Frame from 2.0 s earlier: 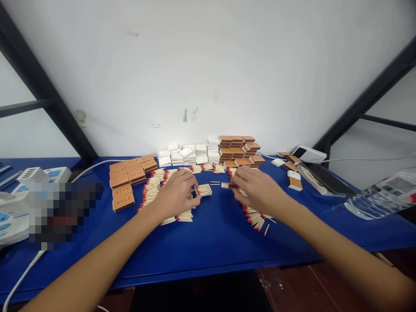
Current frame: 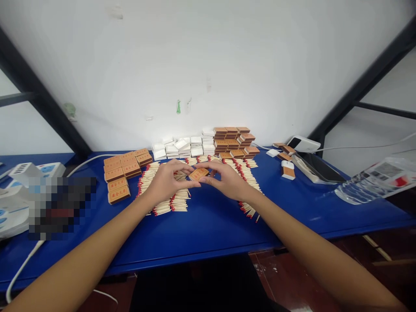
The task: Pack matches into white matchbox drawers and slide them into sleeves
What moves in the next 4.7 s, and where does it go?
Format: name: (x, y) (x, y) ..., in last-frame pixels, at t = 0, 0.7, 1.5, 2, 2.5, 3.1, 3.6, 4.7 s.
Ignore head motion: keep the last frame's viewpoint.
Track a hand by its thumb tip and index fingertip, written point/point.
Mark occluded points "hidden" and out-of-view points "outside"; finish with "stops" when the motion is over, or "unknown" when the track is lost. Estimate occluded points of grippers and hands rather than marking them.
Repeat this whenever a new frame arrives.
orange matchbox sleeve: (198, 174) (110, 153) (111, 158) stops
white matchbox drawer: hidden hidden hidden (166, 146) (178, 147) (201, 184) (202, 183) (220, 203)
red-tipped match: (258, 218) (258, 218) (258, 218) (258, 218) (258, 218) (258, 218) (258, 218) (232, 203)
left hand: (202, 183)/(196, 175) (109, 153)/(98, 155) (117, 160)/(102, 159) (175, 148)/(171, 144) (183, 146)/(179, 147) (201, 191)/(203, 174) (200, 191)/(202, 176) (216, 211)/(222, 191)
right hand: (199, 178)/(193, 169) (210, 166)/(209, 167) (211, 165)/(213, 170) (212, 166)/(214, 170) (206, 174)/(210, 177) (210, 170)/(212, 174) (210, 172)/(212, 176) (237, 202)/(239, 207)

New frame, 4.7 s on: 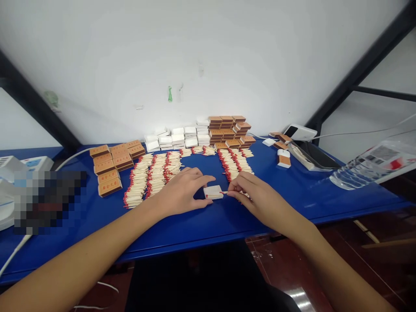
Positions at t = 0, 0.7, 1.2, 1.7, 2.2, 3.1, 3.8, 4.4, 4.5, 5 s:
red-tipped match: (225, 192) (215, 193) hidden hidden hidden hidden hidden hidden hidden hidden
red-tipped match: hidden hidden hidden hidden hidden (246, 201) (244, 200) (234, 196) (218, 194) hidden
right hand: (230, 191)/(232, 195) (215, 191)/(217, 194) (253, 203)/(247, 203) (250, 200)/(247, 204) (245, 197)/(244, 202) (248, 198)/(243, 200) (247, 197)/(242, 199) (234, 194)/(235, 198) (223, 192)/(223, 198) (248, 197)/(244, 198)

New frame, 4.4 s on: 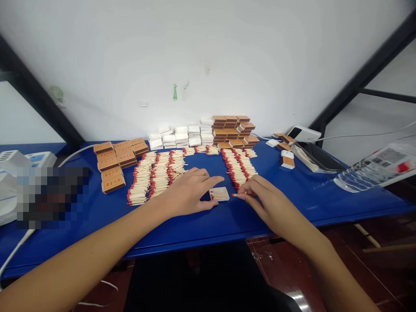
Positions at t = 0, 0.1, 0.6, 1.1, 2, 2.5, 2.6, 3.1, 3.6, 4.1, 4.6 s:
red-tipped match: (238, 195) (222, 193) hidden hidden hidden hidden hidden hidden hidden hidden hidden
red-tipped match: hidden hidden (246, 197) (247, 200) (221, 193) hidden hidden hidden hidden hidden hidden
red-tipped match: hidden hidden hidden hidden hidden hidden (246, 197) (246, 197) (245, 197) (223, 192) hidden
right hand: (238, 193)/(238, 197) (227, 191)/(226, 197) (252, 196)/(247, 198) (249, 199)/(251, 203) (225, 191)/(225, 194) (234, 187)/(232, 191) (249, 187)/(245, 190) (248, 196)/(244, 198) (247, 194)/(250, 201) (226, 190)/(227, 194) (248, 196)/(245, 197)

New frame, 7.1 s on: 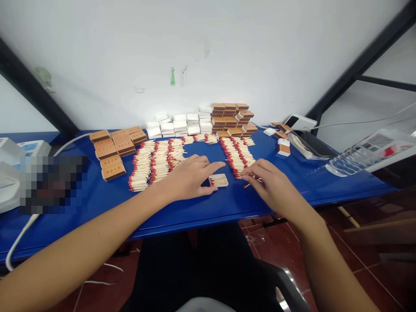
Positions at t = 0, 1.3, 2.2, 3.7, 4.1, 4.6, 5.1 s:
red-tipped match: (248, 185) hidden (243, 180) (242, 180) (219, 177) hidden hidden
right hand: (244, 175)/(240, 179) (247, 178)/(245, 179) (245, 178)/(245, 182) (246, 177)/(245, 181) (223, 174)/(222, 179) (248, 178)/(244, 178) (246, 178)/(248, 184)

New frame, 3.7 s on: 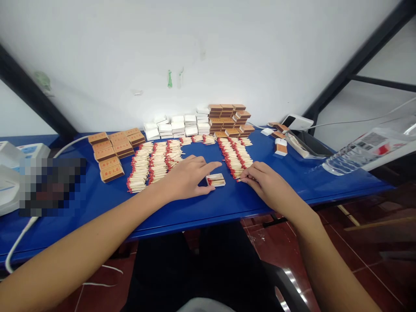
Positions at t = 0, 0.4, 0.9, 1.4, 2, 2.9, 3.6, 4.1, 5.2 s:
red-tipped match: (240, 179) (217, 177) hidden hidden hidden hidden hidden hidden hidden
red-tipped match: hidden hidden hidden (239, 180) (237, 180) (218, 177) hidden hidden hidden
right hand: (244, 177)/(243, 181) (221, 174)/(220, 179) (246, 177)/(242, 178) (243, 178)/(245, 184) (240, 177)/(242, 183) (222, 176)/(221, 179) (245, 175)/(242, 176) (242, 176)/(244, 181) (243, 176)/(241, 176)

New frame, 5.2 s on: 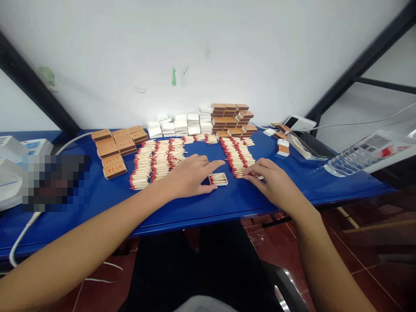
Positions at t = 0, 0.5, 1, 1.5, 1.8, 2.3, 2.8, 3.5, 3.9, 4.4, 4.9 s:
red-tipped match: hidden (242, 180) (240, 178) (243, 181) (241, 182) (223, 178) hidden hidden hidden hidden hidden
red-tipped match: hidden hidden hidden hidden hidden hidden hidden (243, 181) (241, 180) (220, 179) hidden
right hand: (246, 175)/(243, 176) (245, 179)/(245, 183) (239, 177)/(243, 182) (245, 177)/(249, 182) (242, 182)/(245, 183) (227, 177)/(229, 181) (246, 176)/(244, 177) (246, 180)/(248, 183) (245, 179)/(248, 184) (224, 178)/(223, 183) (248, 177)/(245, 177)

